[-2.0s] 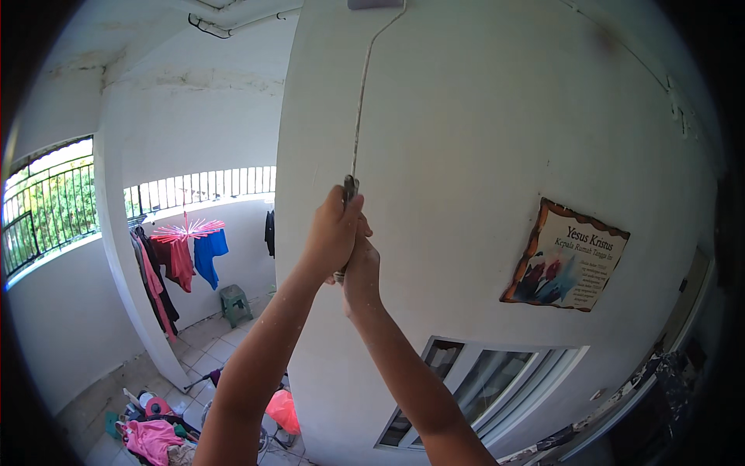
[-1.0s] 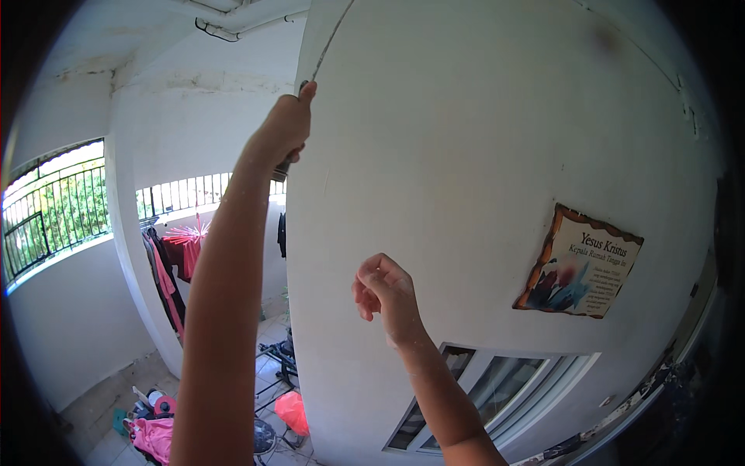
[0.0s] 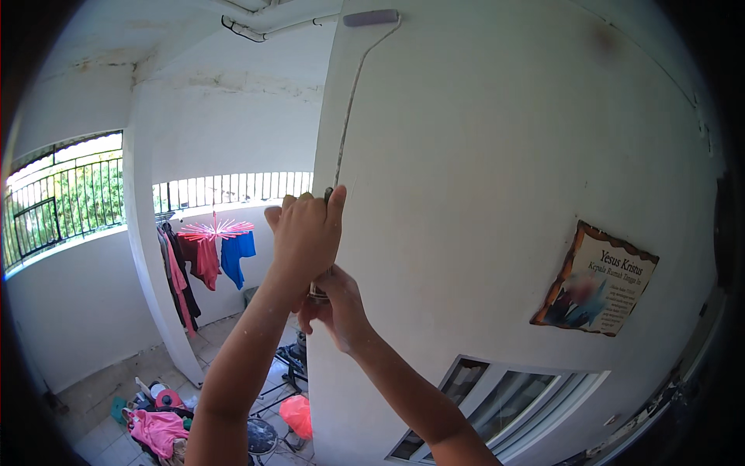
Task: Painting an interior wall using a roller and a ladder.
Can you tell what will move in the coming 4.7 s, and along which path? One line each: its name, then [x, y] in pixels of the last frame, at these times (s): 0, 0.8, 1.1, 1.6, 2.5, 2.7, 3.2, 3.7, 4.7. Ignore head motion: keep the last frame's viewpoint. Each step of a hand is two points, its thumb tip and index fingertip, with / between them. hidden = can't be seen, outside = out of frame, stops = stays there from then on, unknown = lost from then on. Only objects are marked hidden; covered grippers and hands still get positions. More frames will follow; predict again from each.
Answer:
long-handled paint roller: [342, 146] [353, 80] [355, 118] [348, 119] [340, 159] [332, 119] [304, 315] [259, 313] [321, 328]
left hand: [341, 201]/[321, 226] [370, 104]/[362, 61] [367, 164]/[360, 126] [364, 168]/[361, 125] [354, 207]/[355, 169] [349, 164]/[352, 125] [270, 244]/[232, 225] [270, 348]/[281, 351] [316, 372]/[318, 383]
right hand: [318, 262]/[300, 272] [335, 177]/[320, 204] [334, 238]/[322, 258] [331, 239]/[326, 262] [328, 274]/[323, 298] [320, 231]/[315, 263] [306, 353]/[306, 375] [313, 407]/[317, 427] [342, 448]/[339, 459]

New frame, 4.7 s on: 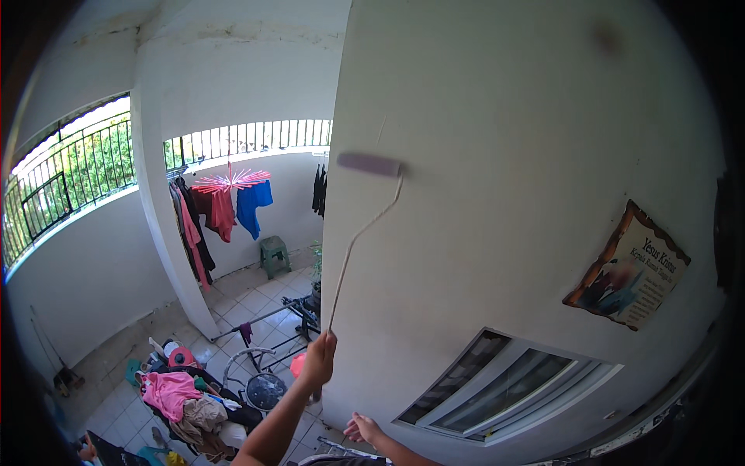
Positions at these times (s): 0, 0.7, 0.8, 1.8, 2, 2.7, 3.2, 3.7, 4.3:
long-handled paint roller: [340, 285] [328, 233] [330, 214] [304, 116] [308, 153] [319, 152] [333, 34] [332, 74] [398, 29]
left hand: [331, 335]/[333, 346] [312, 283]/[314, 300] [313, 265]/[315, 284] [297, 158]/[291, 181] [303, 206]/[298, 227] [315, 197]/[314, 222] [327, 52]/[326, 86] [328, 101]/[331, 142] [405, 35]/[408, 70]
right hand: [353, 412]/[348, 423] [372, 410]/[368, 416] [376, 409]/[372, 415] [393, 410]/[388, 415] [392, 413]/[386, 417] [400, 421]/[393, 425] [404, 412]/[397, 415] [364, 373]/[352, 382] [400, 154]/[376, 178]

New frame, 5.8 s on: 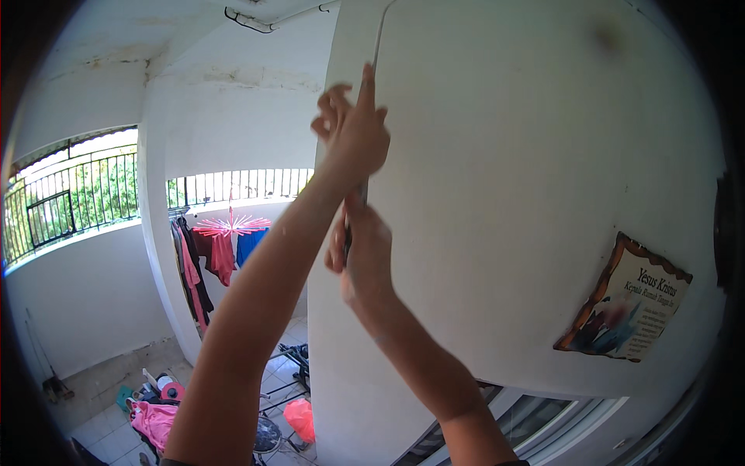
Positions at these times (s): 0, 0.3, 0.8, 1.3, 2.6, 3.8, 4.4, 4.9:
long-handled paint roller: [372, 76] [365, 128] [421, 41] [406, 21] [381, 10] [348, 40] [349, 212] [362, 338]
left hand: [376, 118]/[366, 72] [358, 181]/[353, 121] [410, 93]/[412, 41] [399, 70]/[391, 23] [390, 39]/[376, 5] [349, 81]/[341, 41] [349, 275]/[337, 226] [362, 398]/[349, 367]
right hand: [354, 188]/[345, 224] [343, 267]/[333, 297] [402, 179]/[381, 222] [381, 131]/[365, 161] [365, 100]/[358, 131] [328, 149]/[325, 184] [338, 344]/[334, 367] [353, 436]/[345, 456]

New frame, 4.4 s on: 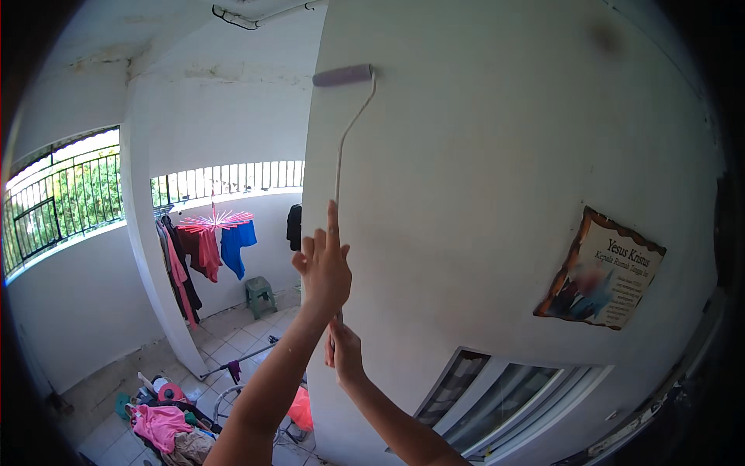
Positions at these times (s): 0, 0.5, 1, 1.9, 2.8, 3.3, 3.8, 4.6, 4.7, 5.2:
long-handled paint roller: [338, 196] [353, 315] [375, 391] [410, 377] [409, 373] [396, 278] [390, 400] [431, 439] [428, 442] [423, 422]
left hand: [340, 253]/[328, 209] [358, 374]/[344, 343] [370, 436]/[365, 411] [400, 420]/[398, 394] [401, 418]/[397, 389] [391, 339]/[382, 300] [389, 443]/[382, 416] outside/[410, 462] outside/[408, 464] [404, 462]/[404, 442]
right hand: [333, 319]/[331, 342] [353, 412]/[347, 433] outside [379, 452]/[377, 461] [389, 450]/[389, 458] [383, 385]/[382, 396] outside outside outside outside

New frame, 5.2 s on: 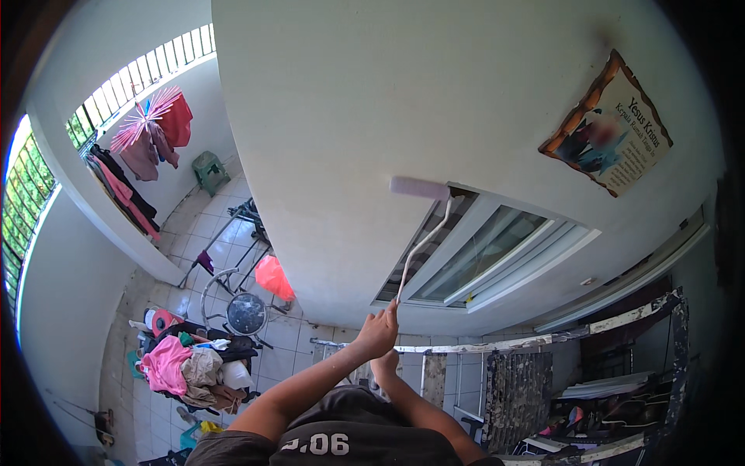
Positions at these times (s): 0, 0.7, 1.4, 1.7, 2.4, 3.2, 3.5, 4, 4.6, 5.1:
long-handled paint roller: [404, 274] [395, 295] [393, 317] [396, 321] [386, 326] [366, 351] [349, 370] [334, 335] [347, 309] [350, 309]
left hand: [396, 327]/[390, 302] [387, 343]/[382, 318] [393, 359]/[385, 336] [402, 367]/[392, 345] [395, 401]/[403, 393] [320, 378]/[327, 376] [301, 398]/[306, 399] [293, 381]/[300, 381] [320, 353]/[327, 348] [320, 344]/[326, 339]
right hand: [370, 345]/[375, 351] [373, 360]/[375, 365] [383, 384]/[385, 386] [391, 391]/[392, 394] [380, 391]/[381, 388] [429, 354]/[433, 352] [443, 348]/[445, 343] [446, 352]/[450, 351] stops

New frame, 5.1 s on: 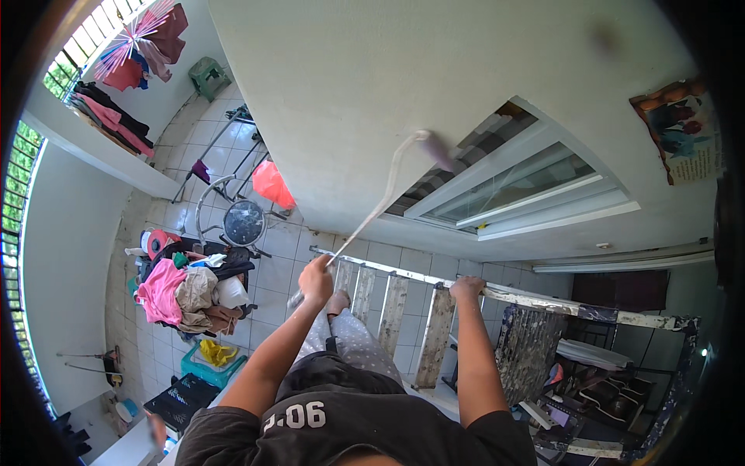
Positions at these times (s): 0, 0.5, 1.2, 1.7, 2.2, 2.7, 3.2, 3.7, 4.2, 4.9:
long-handled paint roller: [361, 228] [367, 226] [359, 218] [342, 222] [376, 216] [372, 233] [365, 225] [361, 228] [333, 183] [232, 295]
left hand: [323, 268]/[330, 262] [329, 265]/[335, 261] [319, 269]/[324, 263] [311, 283]/[315, 279] [357, 278]/[361, 275] [368, 297]/[373, 299] [361, 290]/[369, 289] [354, 291]/[359, 293] [325, 248]/[329, 247] [246, 345]/[249, 347]

